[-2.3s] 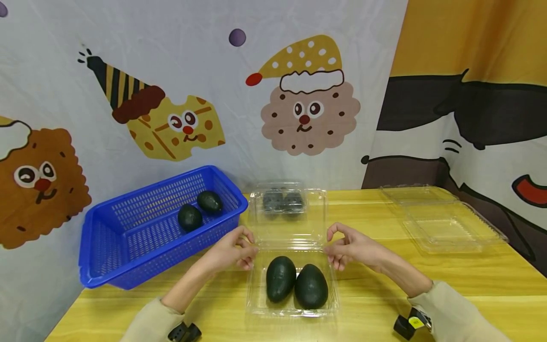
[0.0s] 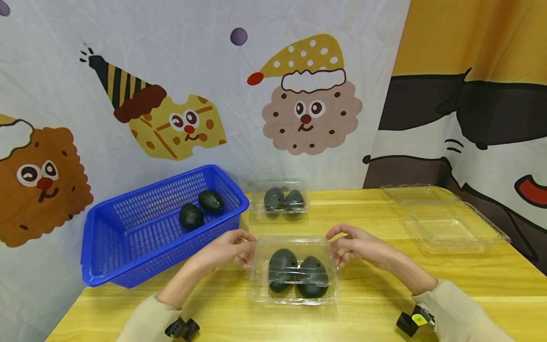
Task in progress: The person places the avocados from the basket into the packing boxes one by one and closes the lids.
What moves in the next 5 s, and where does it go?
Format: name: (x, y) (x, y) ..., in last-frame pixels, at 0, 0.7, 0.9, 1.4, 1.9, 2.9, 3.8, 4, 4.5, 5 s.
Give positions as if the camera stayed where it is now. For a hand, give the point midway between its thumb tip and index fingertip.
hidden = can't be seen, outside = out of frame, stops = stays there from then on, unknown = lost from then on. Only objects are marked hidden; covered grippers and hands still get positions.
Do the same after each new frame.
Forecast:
clear plastic clamshell box with two avocados: (294, 270) (294, 271) (294, 270) (294, 256) (293, 248) (292, 243) stops
left hand: (257, 244) (256, 263) (257, 262) (258, 251) (258, 245) (258, 248) (261, 264) stops
right hand: (332, 244) (335, 262) (335, 260) (331, 249) (331, 240) (328, 244) (329, 262) stops

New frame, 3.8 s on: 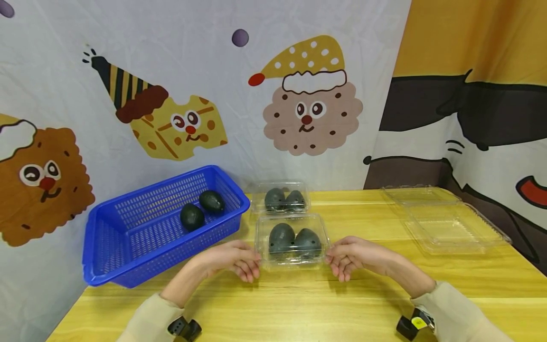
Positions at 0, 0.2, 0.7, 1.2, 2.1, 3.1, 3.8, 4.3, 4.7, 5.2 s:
clear plastic clamshell box with two avocados: (292, 240) (292, 240) (292, 240) (292, 240) (300, 241) (325, 238) (344, 236) (352, 233) (353, 228) (352, 220)
left hand: (261, 265) (262, 265) (262, 266) (261, 266) (271, 269) (299, 266) (320, 264) (327, 259) (331, 252) (331, 244)
right hand: (329, 262) (329, 262) (329, 262) (330, 262) (339, 262) (368, 259) (387, 256) (394, 253) (396, 247) (390, 237)

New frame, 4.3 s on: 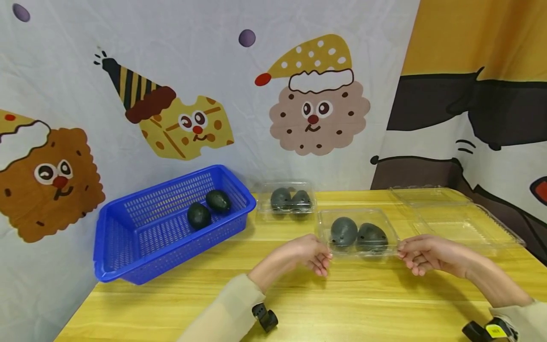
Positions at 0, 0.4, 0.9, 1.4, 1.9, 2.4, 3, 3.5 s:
clear plastic clamshell box with two avocados: (358, 234) (360, 229) (359, 221) (356, 212) (354, 205) (353, 201) stops
left hand: (334, 259) (337, 253) (337, 244) (336, 232) (336, 224) (336, 219) (335, 213) (339, 214)
right hand: (402, 254) (403, 249) (398, 238) (393, 228) (388, 218) (385, 213) stops

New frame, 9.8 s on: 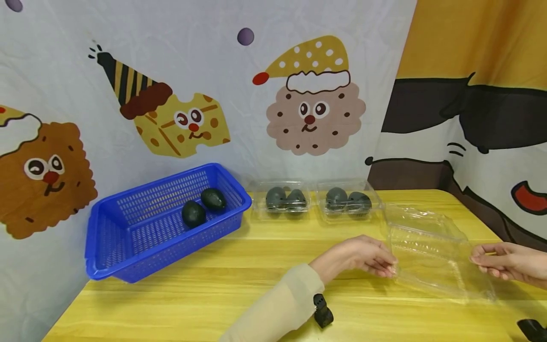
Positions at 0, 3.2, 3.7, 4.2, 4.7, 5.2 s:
empty clear plastic clamshell box: (432, 253) (390, 280) (372, 276) (355, 272) (338, 270) (320, 269)
left hand: (400, 265) (353, 292) (335, 291) (320, 294) (305, 293) (288, 293)

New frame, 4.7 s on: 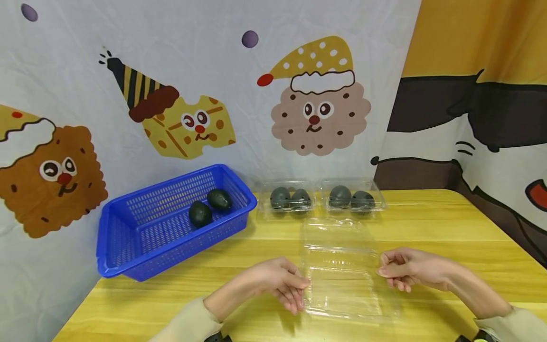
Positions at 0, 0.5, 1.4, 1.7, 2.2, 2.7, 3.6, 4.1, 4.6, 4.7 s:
empty clear plastic clamshell box: (343, 270) (325, 269) (312, 268) stops
left hand: (309, 293) (292, 293) (278, 291) (278, 291) (269, 271) (257, 236) (234, 191) (222, 182) (211, 184) (207, 186)
right hand: (388, 276) (370, 274) (354, 270) stops

